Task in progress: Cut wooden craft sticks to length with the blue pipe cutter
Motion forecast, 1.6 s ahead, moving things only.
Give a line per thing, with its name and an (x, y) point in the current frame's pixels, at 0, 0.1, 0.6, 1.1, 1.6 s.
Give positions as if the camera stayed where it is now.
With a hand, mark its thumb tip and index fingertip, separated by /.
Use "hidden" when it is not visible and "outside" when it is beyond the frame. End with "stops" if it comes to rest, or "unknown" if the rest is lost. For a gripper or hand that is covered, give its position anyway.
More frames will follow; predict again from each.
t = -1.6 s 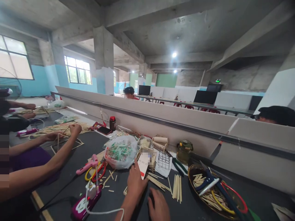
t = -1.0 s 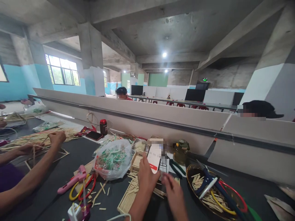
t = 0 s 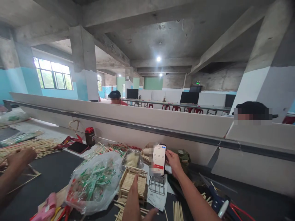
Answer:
left hand: (149, 205)/(135, 176) (145, 214)/(133, 182) outside outside outside
right hand: (164, 151)/(162, 151) (165, 151)/(162, 151) outside/(161, 217) outside outside

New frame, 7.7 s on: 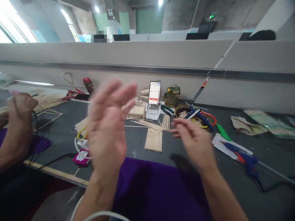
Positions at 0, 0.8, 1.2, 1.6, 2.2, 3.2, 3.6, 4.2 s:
flat wooden stick panel: (154, 139) (157, 145) (157, 146) (157, 146) (158, 146) (158, 144) (158, 146) (157, 147)
left hand: (131, 111)/(135, 100) (150, 140)/(151, 140) (153, 141)/(154, 142) (152, 141)/(152, 143) (154, 139)/(153, 141) (153, 138)/(154, 138) (153, 139)/(154, 140) (153, 139)/(155, 141)
right hand: (170, 129)/(168, 124) (164, 139)/(162, 138) (163, 140)/(161, 141) (163, 138)/(161, 141) (164, 137)/(161, 137) (243, 171)/(246, 168) (239, 161)/(243, 162) (163, 139)/(161, 141)

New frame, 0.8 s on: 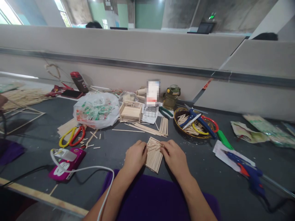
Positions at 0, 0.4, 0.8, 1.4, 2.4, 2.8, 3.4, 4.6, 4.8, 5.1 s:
bunch of short wooden sticks: (153, 146) (154, 148) (154, 147) (155, 145) (154, 145) (154, 147) (155, 145) (141, 138) stops
left hand: (146, 149)/(148, 148) (150, 150)/(151, 151) (149, 149)/(148, 152) (151, 147)/(150, 149) (150, 146)/(151, 146) (150, 147)/(150, 149) (150, 147)/(151, 149) (144, 134)/(145, 135) (143, 133)/(143, 135) (142, 132)/(143, 135)
right hand: (162, 148)/(159, 146) (160, 149)/(159, 150) (161, 147)/(159, 150) (162, 146)/(158, 145) (247, 185)/(249, 181) (245, 177)/(248, 176) (160, 147)/(159, 149) (153, 144)/(154, 146) (155, 146)/(156, 146) (155, 153)/(156, 155)

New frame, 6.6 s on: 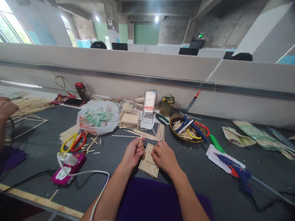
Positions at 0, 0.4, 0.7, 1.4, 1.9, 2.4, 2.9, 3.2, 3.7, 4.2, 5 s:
flat wooden stick panel: (149, 161) (148, 162) (151, 157) (151, 153) (148, 154) (155, 157) stops
bunch of short wooden sticks: (140, 142) (142, 143) (143, 144) (139, 142) (133, 140) (142, 143) (147, 144) (147, 146) (153, 147) (155, 155) (155, 155)
left hand: (142, 138)/(144, 139) (145, 139)/(147, 138) (146, 139)/(147, 138) (143, 137)/(143, 136) (135, 135)/(136, 133) (145, 138)/(146, 136) (148, 139)/(149, 136) (149, 140)/(149, 138) (154, 154)/(155, 142) (148, 154)/(152, 140) (142, 148)/(140, 144)
right hand: (153, 152)/(154, 154) (152, 160)/(153, 160) (148, 163)/(148, 165) (163, 151)/(163, 153) (144, 152)/(143, 154) (151, 152)/(150, 151) (152, 147)/(149, 146) (156, 145)/(155, 146) (159, 146)/(155, 146) (157, 149)/(155, 148) (179, 141)/(177, 142)

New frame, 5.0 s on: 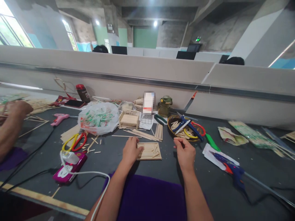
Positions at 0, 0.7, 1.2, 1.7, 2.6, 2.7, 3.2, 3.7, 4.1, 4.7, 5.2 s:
bunch of short wooden sticks: (154, 152) (154, 152) (154, 152) (155, 150) (155, 148) (155, 148) (154, 145) (162, 142) (163, 142) (154, 144) (150, 146)
left hand: (141, 147)/(139, 144) (145, 146)/(147, 146) (150, 149)/(151, 150) (151, 150)/(152, 152) (150, 152)/(154, 145) (150, 151)/(154, 145) (153, 147)/(151, 140) (150, 148)/(149, 150) (149, 148)/(149, 150) (154, 144)/(154, 142) (149, 141)/(149, 141)

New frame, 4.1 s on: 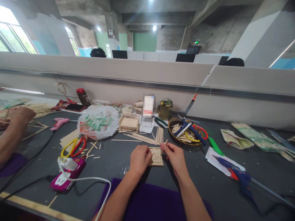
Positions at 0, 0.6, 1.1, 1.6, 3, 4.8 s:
bunch of short wooden sticks: (164, 147) (154, 150) (150, 151) (151, 151) (157, 152) (155, 152)
left hand: (149, 152)/(150, 155) (154, 149)/(155, 147) (149, 145)/(150, 146) (155, 151)/(155, 144) (160, 153)/(161, 156) (161, 156)/(161, 155)
right hand: (162, 144)/(160, 147) (154, 150)/(151, 154) (153, 156)/(149, 147) (153, 157)/(148, 145) (156, 147)/(155, 149) (156, 149)/(155, 150)

